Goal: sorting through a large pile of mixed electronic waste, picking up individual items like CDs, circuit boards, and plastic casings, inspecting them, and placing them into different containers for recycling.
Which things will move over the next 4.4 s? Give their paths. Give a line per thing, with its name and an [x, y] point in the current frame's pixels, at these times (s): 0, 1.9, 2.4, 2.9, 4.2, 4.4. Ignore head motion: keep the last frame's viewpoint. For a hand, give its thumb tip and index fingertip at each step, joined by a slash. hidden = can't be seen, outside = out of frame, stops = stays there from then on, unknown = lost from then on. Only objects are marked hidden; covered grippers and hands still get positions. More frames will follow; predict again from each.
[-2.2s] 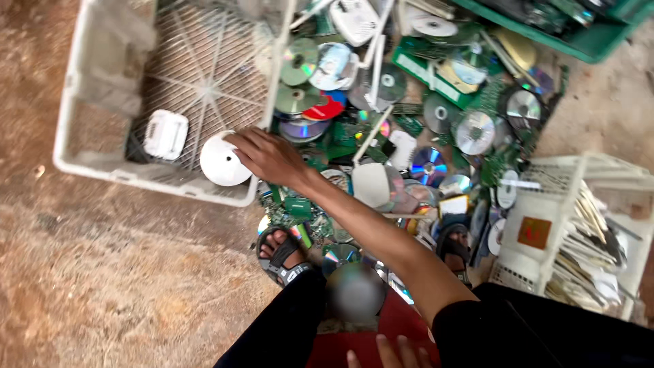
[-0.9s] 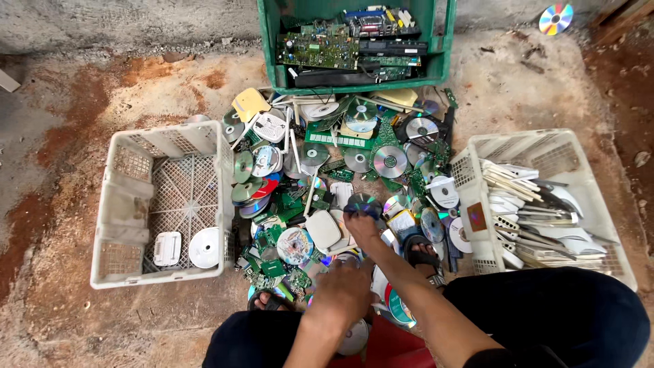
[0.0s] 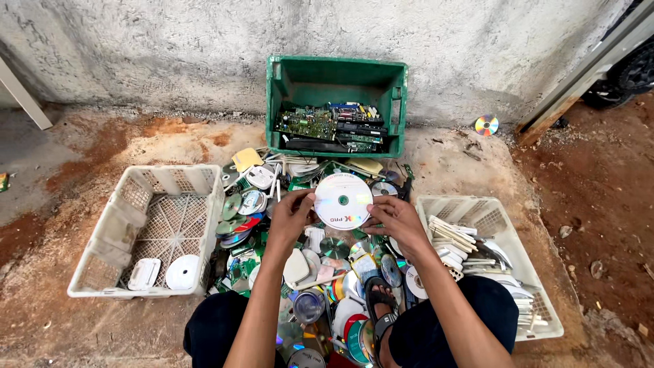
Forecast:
white CD with PRO logo: [342, 200] [172, 253] [185, 277] stops
white CD-R with orange logo: hidden [329, 249] [329, 249] [329, 249] [350, 207] [351, 208]
right hand: [368, 206]/[367, 203] [178, 241]/[171, 239] [195, 283]/[175, 269] [291, 242]/[296, 234] [381, 209]/[380, 201] [379, 216]/[381, 208]

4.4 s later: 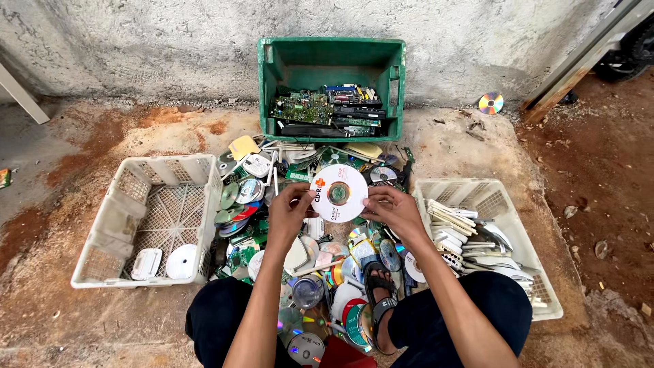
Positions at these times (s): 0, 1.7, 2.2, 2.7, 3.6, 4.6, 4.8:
white CD-R with orange logo: [338, 193] [191, 231] [185, 267] stops
CD with pale blue picture label: [351, 238] [351, 238] [351, 238] [351, 238] [363, 244] [366, 227] [365, 229]
right hand: [363, 201]/[366, 193] [196, 212]/[195, 207] [187, 260]/[178, 249] [179, 253]/[167, 248] [362, 248]/[358, 245] [370, 239]/[352, 231] [363, 235]/[358, 234]

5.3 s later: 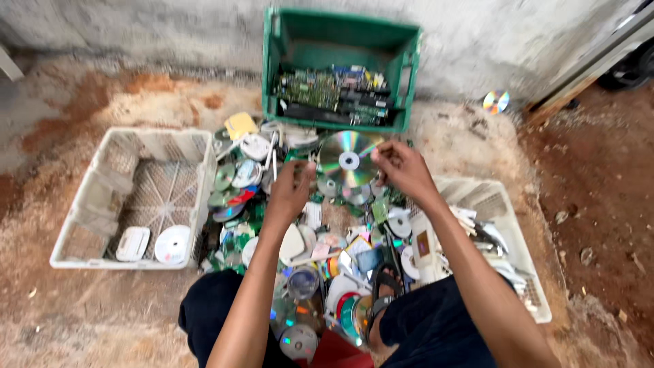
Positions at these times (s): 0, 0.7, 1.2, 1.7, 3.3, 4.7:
CD with pale blue picture label: [349, 160] [346, 182] [366, 181] [350, 179] [171, 249] [171, 249]
left hand: [312, 163]/[309, 163] [319, 180]/[315, 168] [325, 176]/[327, 174] [315, 196]/[306, 186] [286, 298]/[283, 308] [344, 269]/[344, 257]
right hand: [375, 157]/[374, 153] [370, 191]/[376, 177] [395, 184]/[395, 182] [379, 173]/[379, 167] [171, 244]/[156, 228] [354, 210]/[356, 213]

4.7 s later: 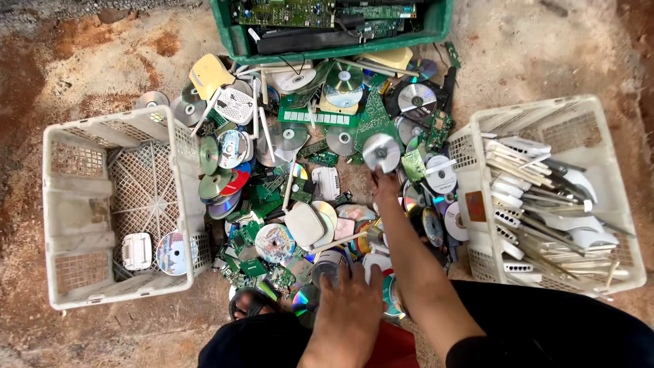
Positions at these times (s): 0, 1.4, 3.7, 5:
silver CD with blue-grey label: [381, 152] [390, 273] [170, 265] [170, 265]
CD with pink and yellow label: [344, 138] [344, 138] [344, 138] [347, 176]
left hand: [373, 293]/[372, 273] [325, 310]/[329, 294] [265, 339]/[251, 348] [299, 308]/[286, 267]
right hand: [376, 165]/[379, 167] [465, 296]/[476, 262] [219, 240]/[209, 231] [341, 176]/[340, 172]

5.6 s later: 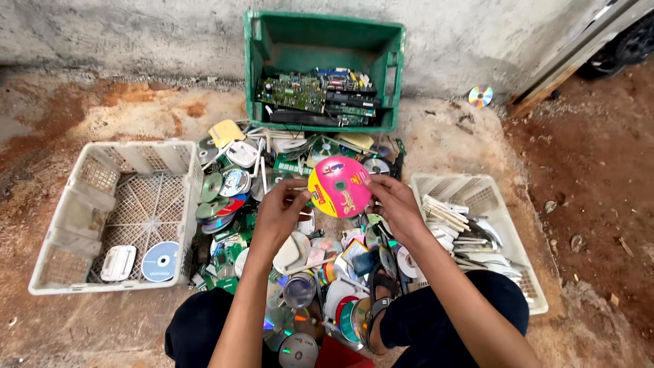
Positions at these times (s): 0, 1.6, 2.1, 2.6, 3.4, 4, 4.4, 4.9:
CD with pink and yellow label: [340, 186] [295, 196] [129, 260] [155, 268] stops
rectangular green circuit board: [321, 191] [321, 191] [321, 191] [321, 191] [321, 191] [321, 191] [326, 193] [331, 201]
left hand: [306, 190]/[304, 182] [351, 285]/[348, 250] unknown
right hand: [365, 179]/[362, 179] [317, 198]/[321, 190] [147, 244]/[131, 241] [166, 267]/[151, 257] [335, 233]/[334, 228] [349, 218]/[349, 222] [352, 213]/[348, 215] [328, 219]/[327, 219]

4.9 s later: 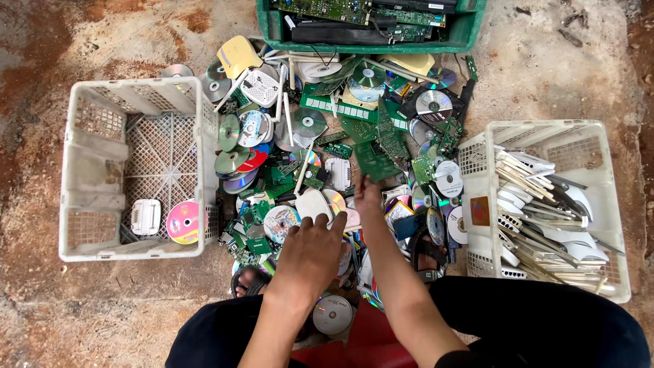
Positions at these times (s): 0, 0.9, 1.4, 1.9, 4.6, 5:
rectangular green circuit board: [372, 151] [414, 216] [409, 238] [447, 275] outside outside
triangular green circuit board: [391, 133] [391, 133] [391, 133] [391, 133] [368, 146] [388, 149]
left hand: [343, 247]/[340, 221] [313, 232]/[296, 205] [327, 209]/[328, 194] [316, 249]/[320, 251] [281, 243]/[272, 215] [296, 231]/[292, 203]
right hand: [367, 173]/[366, 173] [424, 225]/[429, 216] [510, 209]/[486, 212] [520, 272]/[545, 256] [378, 147]/[379, 145] [397, 158]/[400, 157]

